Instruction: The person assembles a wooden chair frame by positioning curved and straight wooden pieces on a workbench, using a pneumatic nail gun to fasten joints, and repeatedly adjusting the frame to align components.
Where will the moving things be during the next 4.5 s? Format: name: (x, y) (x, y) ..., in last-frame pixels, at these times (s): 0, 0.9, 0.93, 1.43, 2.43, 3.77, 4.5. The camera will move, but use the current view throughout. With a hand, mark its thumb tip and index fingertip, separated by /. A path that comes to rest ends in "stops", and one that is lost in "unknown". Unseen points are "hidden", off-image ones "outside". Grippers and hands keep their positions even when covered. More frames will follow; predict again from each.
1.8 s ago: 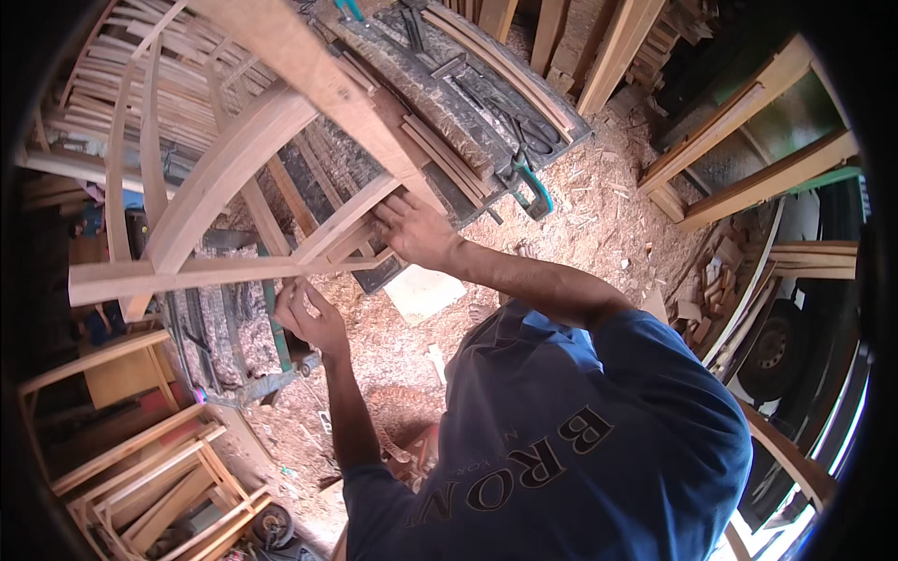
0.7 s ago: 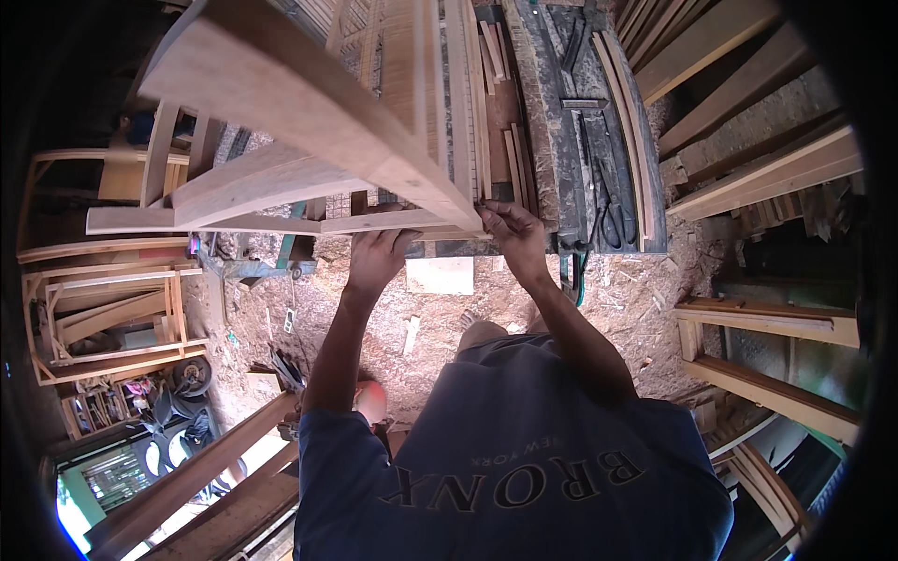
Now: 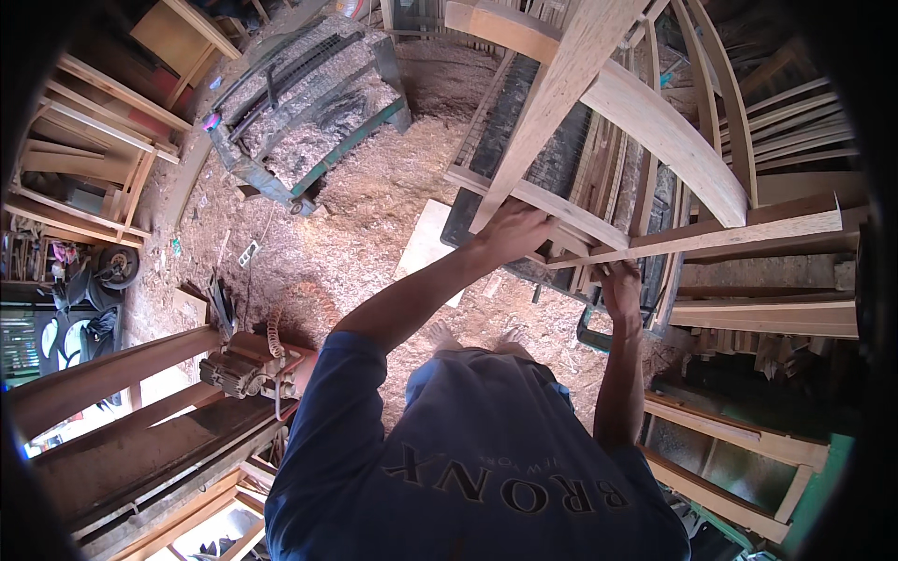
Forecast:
short straight wooden slat: (540, 219) (521, 220) (521, 221) (544, 230) hidden (531, 208) (534, 208)
left hand: (536, 234)/(548, 220) (523, 226)/(540, 217) (521, 227)/(541, 217) (545, 244)/(543, 215) (527, 240)/(534, 234) (566, 243)/(575, 211) (569, 230)/(583, 212)
right hand: (610, 252)/(603, 244) (607, 251)/(598, 238) (606, 252)/(598, 239) (589, 246)/(589, 237) (589, 251)/(587, 237) (586, 270)/(587, 263) (481, 176)/(478, 171)

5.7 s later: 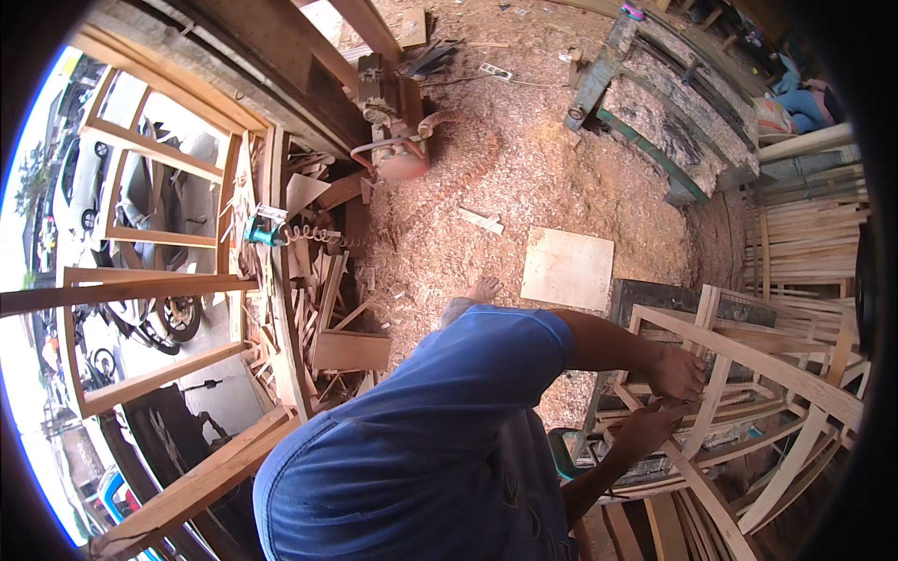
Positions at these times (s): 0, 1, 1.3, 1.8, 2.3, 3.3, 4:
teal pneumatic nail gun: (262, 229) (262, 229) (268, 235) (258, 225) (377, 186) (722, 239) (735, 285)
orange coiled air hose: (372, 231) (372, 231) (374, 215) (397, 199) (438, 220) (520, 191) (541, 217)
short straight wooden slat: (692, 358) hidden hidden (702, 387) (686, 352) (677, 358) (676, 364)
left hand: (660, 401)/(683, 395) (277, 251)/(277, 258) (274, 242)/(270, 255) (283, 213)/(285, 216) (376, 202)/(379, 190) (687, 232)/(688, 230) (709, 283)/(705, 280)
right hand: (661, 400)/(695, 404) (713, 373)/(722, 373) (738, 350)/(743, 357) (701, 406)/(703, 416) (673, 386)/(677, 387) (662, 391)/(669, 393) (665, 392)/(671, 393)

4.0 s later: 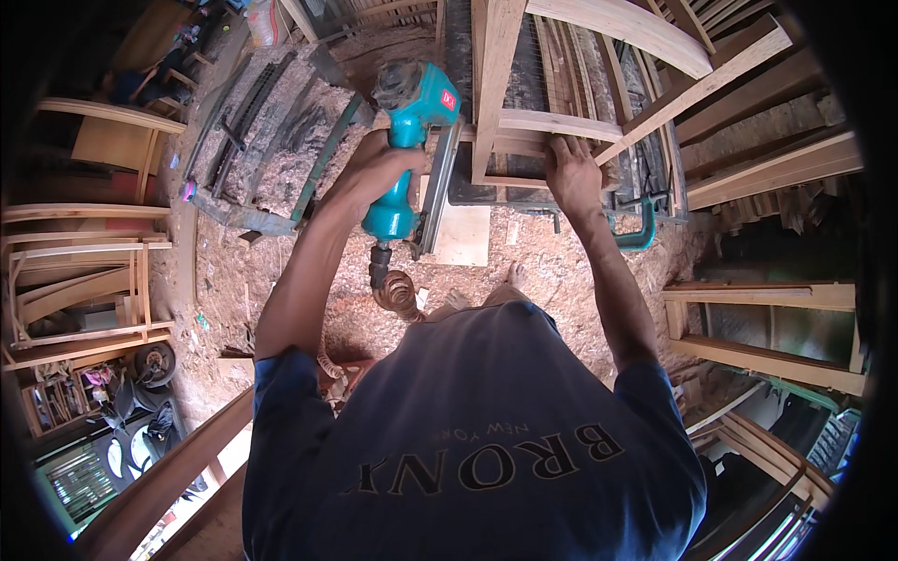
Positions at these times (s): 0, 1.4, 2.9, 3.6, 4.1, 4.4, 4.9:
teal pneumatic nail gun: (410, 154) (392, 150) (744, 278) (733, 153) (705, 148) (697, 155) (694, 158)
orange coiled air hose: (398, 295) (388, 299) (588, 288) (621, 265) (609, 267) (602, 270) (599, 274)
short straight wooden slat: (522, 144) (515, 143) (560, 145) (506, 158) (519, 154) (517, 153) (526, 152)
left hand: (421, 164)/(419, 166) (405, 158)/(403, 160) (579, 190)/(583, 174) (528, 158)/(533, 151) (545, 156)/(553, 149) (545, 155)/(553, 152) (552, 152)/(557, 148)
right hand: (553, 153)/(553, 146) (553, 149)/(554, 142) (710, 303)/(698, 296) (694, 171)/(692, 174) (665, 159)/(661, 164) (656, 159)/(653, 170) (653, 162)/(651, 173)

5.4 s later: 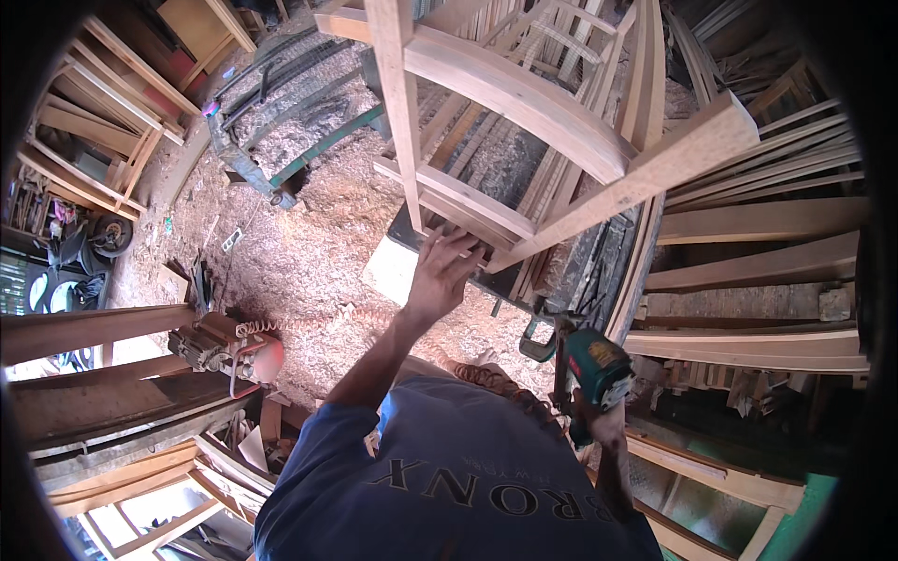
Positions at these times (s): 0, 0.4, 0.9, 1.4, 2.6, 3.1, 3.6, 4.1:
teal pneumatic nail gun: (589, 376) (483, 375) (440, 370) (376, 345) (330, 197) (352, 185) (350, 181) (261, 216)
orange coiled air hose: (484, 379) (352, 316) hidden hidden (267, 175) (272, 168) (275, 164) (259, 176)
left hand: (461, 269)/(475, 256) (322, 362)/(321, 355) (247, 314)/(248, 309) (325, 161)/(327, 168) (450, 169)/(447, 181) (447, 170)/(442, 191) (444, 176)/(434, 194) (430, 167)/(421, 203)
right hand: (573, 392)/(575, 385) (469, 378)/(477, 383) (428, 366)/(437, 367) (367, 334)/(369, 345) (319, 187)/(311, 207) (342, 180)/(333, 193) (334, 173)/(344, 192) (258, 201)/(270, 224)

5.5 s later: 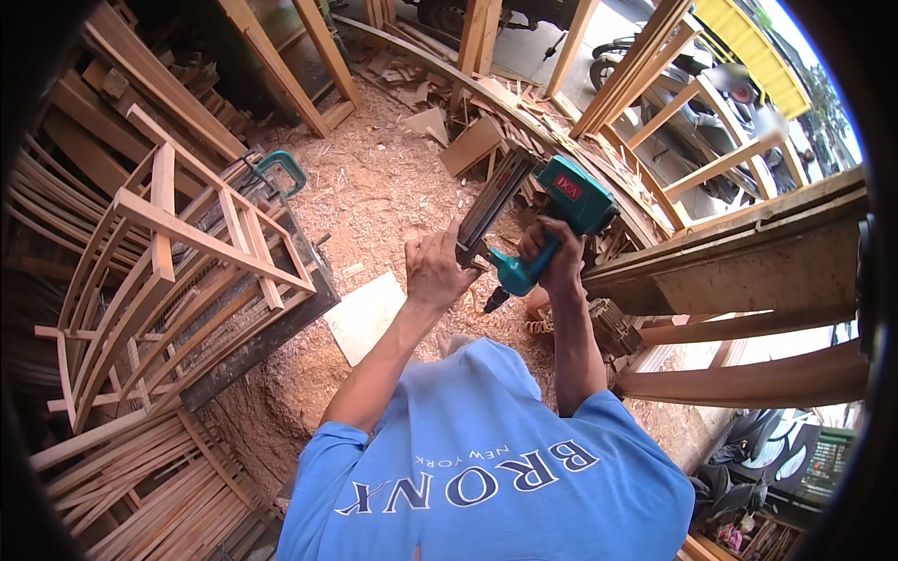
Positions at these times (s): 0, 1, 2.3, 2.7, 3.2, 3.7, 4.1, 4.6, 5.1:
teal pneumatic nail gun: (540, 217) (520, 285) (306, 395) (291, 358) (279, 308) (232, 306) stops
orange coiled air hose: (537, 323) (479, 361) hidden hidden (352, 351) (290, 360) stops
curved wooden chair frame: (161, 273) (161, 273) (161, 273) (161, 273) (161, 273) (161, 273) (149, 325) (174, 319) (166, 326)
left hand: (480, 267)/(452, 216) (418, 308)/(436, 302) (365, 380)/(355, 378) (348, 363)/(331, 364) (284, 345)/(277, 339) (152, 408)/(153, 412) (151, 386)/(158, 395) (166, 388)/(160, 386) (159, 387)/(164, 396)
right hand: (547, 216)/(540, 227) (535, 267)/(534, 276) (316, 387)/(325, 385) (321, 360)/(328, 359) (284, 306)/(282, 303) (287, 351)/(276, 340) (208, 356)/(203, 341) (231, 300)/(225, 275) (207, 322)/(213, 298)

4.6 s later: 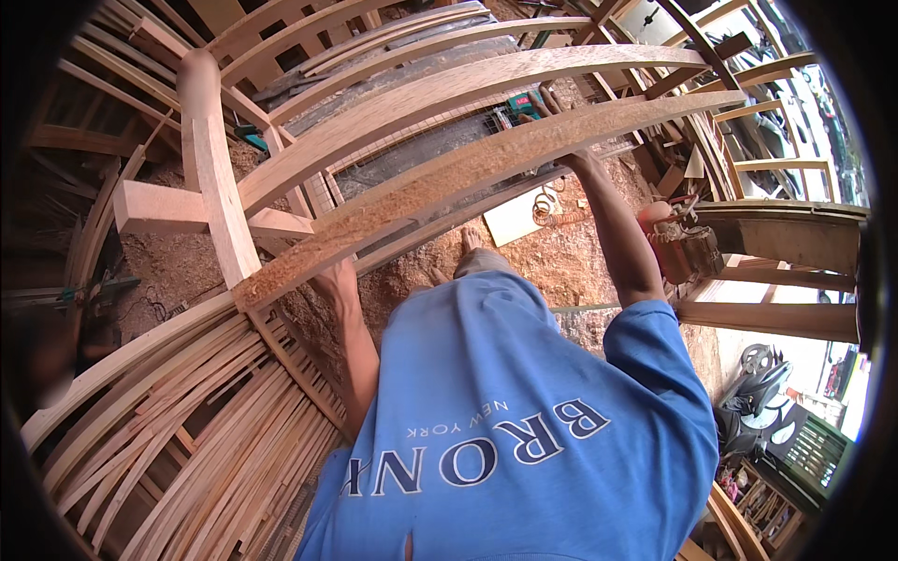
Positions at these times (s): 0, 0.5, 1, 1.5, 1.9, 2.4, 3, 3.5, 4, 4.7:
curved wooden chair frame: (421, 126) (393, 134) (443, 120) (427, 142) (421, 150) (424, 142) (428, 135) (410, 116) stops
left hand: (336, 237)/(316, 238) (349, 228)/(345, 245) (348, 230)/(336, 236) (342, 236)/(346, 247) (343, 236)/(342, 248) (337, 235)/(338, 240) (308, 240)/(307, 240) (347, 172)/(321, 166) (345, 164)/(346, 165) (332, 190)/(331, 179)
right hand: (525, 125)/(523, 97) (467, 144)/(470, 120) (358, 203)/(349, 170) (337, 202)/(328, 170) (339, 203)/(333, 180) (321, 199)/(326, 189) (340, 248)/(339, 224) (351, 236)/(351, 228) (363, 237)/(384, 219) (353, 243)/(367, 234)

